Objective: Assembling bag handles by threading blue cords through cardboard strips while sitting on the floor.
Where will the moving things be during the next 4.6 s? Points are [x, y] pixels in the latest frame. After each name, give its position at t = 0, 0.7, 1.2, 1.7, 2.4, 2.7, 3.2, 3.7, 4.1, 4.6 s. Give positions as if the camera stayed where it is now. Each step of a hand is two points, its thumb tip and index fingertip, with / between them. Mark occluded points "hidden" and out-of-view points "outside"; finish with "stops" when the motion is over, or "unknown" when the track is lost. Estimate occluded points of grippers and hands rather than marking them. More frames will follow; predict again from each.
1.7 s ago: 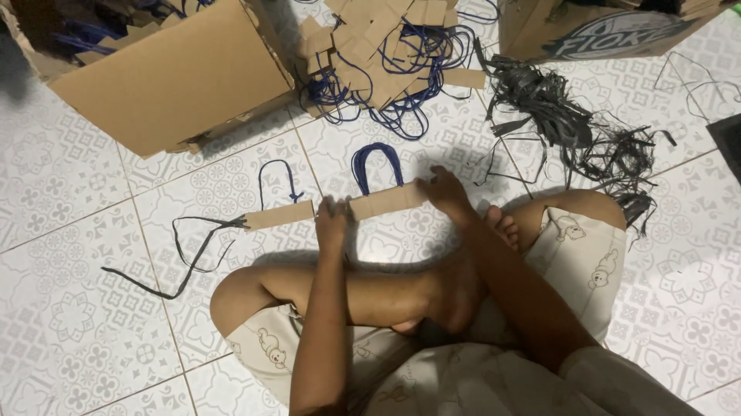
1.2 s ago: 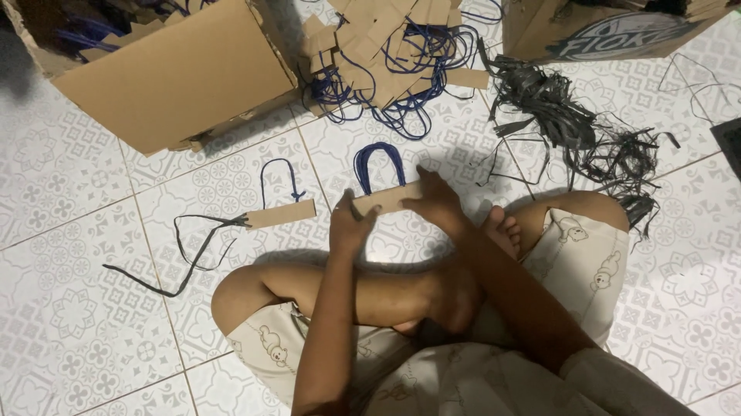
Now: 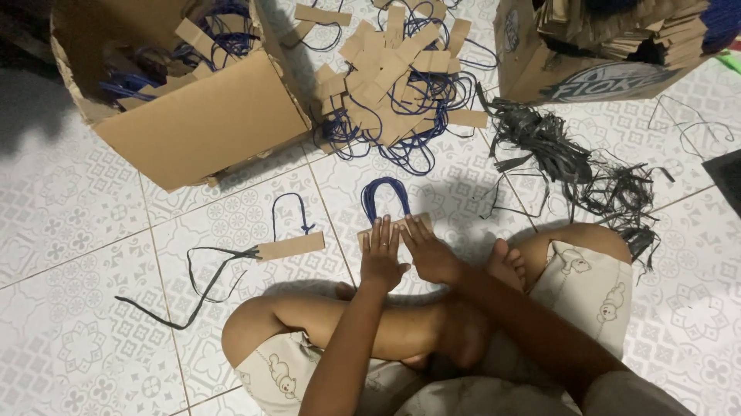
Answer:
cardboard strip with blue cord loop: hidden hidden [378, 118] [401, 50] [409, 126] [433, 137] [435, 115] [433, 119] [424, 144] [395, 211]
cardboard strip with blue cord loop: hidden hidden hidden [386, 109] [388, 95] [392, 144] [414, 112] [356, 126] [347, 142] [347, 142]
left hand: [409, 267]/[395, 227] [382, 199]/[382, 184] [373, 173]/[365, 157] [396, 135]/[360, 103] [372, 116]/[379, 106] [360, 133]/[363, 140] [433, 143]/[397, 108] [362, 119]/[341, 117] [413, 167]/[379, 128] [388, 196]/[401, 189]
right hand: [414, 261]/[402, 226] [390, 146]/[377, 137] [392, 118]/[395, 124] [440, 69]/[440, 70] [452, 85]/[448, 86] [476, 76]/[471, 71] [458, 79]/[455, 64] [450, 91]/[439, 88] [473, 91]/[464, 79] [458, 143]/[444, 133]

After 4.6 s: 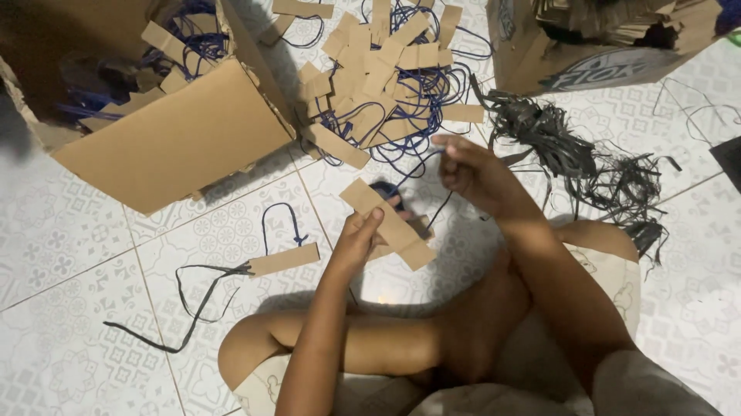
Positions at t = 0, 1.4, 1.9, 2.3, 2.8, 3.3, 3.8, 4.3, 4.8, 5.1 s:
cardboard strip with blue cord loop: [388, 223] [376, 241] [377, 241] [377, 242] [377, 242] [378, 243] [382, 245] [381, 247] [373, 234] [383, 239]
left hand: [379, 208]/[393, 198] [365, 226]/[376, 220] [368, 227]/[373, 221] [365, 228]/[373, 216] [366, 228]/[374, 217] [370, 227]/[377, 218] [376, 228]/[382, 229] [375, 229]/[383, 231] [362, 223]/[366, 218] [370, 241]/[355, 230]
right hand: [451, 149]/[436, 137] [424, 214]/[416, 210] [420, 215]/[418, 211] [421, 210]/[418, 211] [426, 208]/[421, 205] [430, 202]/[426, 199] [421, 203]/[430, 186] [421, 199]/[424, 196] [410, 224]/[412, 207] [410, 227]/[410, 220]

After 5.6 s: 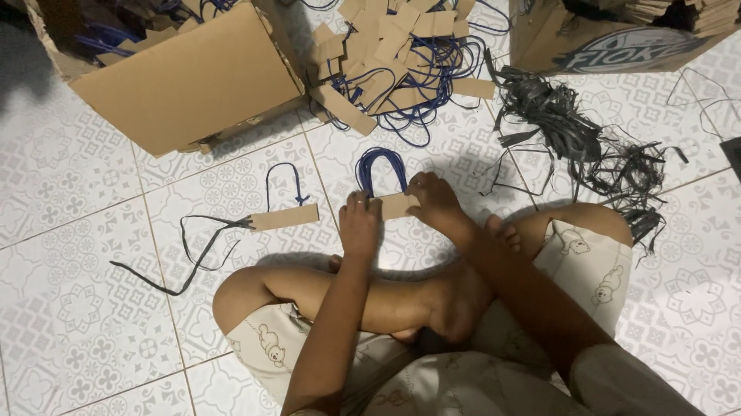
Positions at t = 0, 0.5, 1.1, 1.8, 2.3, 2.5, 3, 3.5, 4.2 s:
left hand: [378, 210]/[380, 201] [382, 227]/[380, 198] [378, 221]/[381, 192] [380, 230]/[382, 196] [378, 224]/[382, 196] [392, 233]/[381, 187] [408, 223]/[392, 196] [413, 230]/[392, 193] [410, 227]/[401, 195]
right hand: [411, 210]/[407, 196] [420, 214]/[406, 189] [416, 209]/[398, 188] [421, 218]/[397, 191] [419, 224]/[398, 194] [420, 225]/[406, 183] [424, 220]/[412, 192] [386, 185]/[379, 179] [402, 176]/[400, 172]

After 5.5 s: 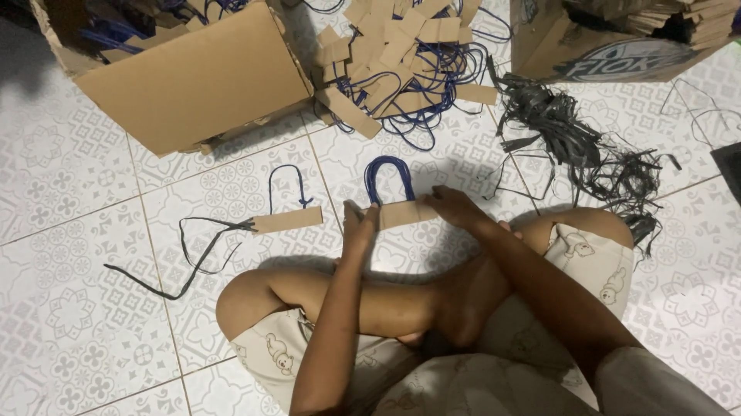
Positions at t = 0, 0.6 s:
left hand: [377, 203]/[349, 203] [371, 168]/[361, 157]
right hand: [420, 194]/[436, 188] [378, 130]/[376, 124]

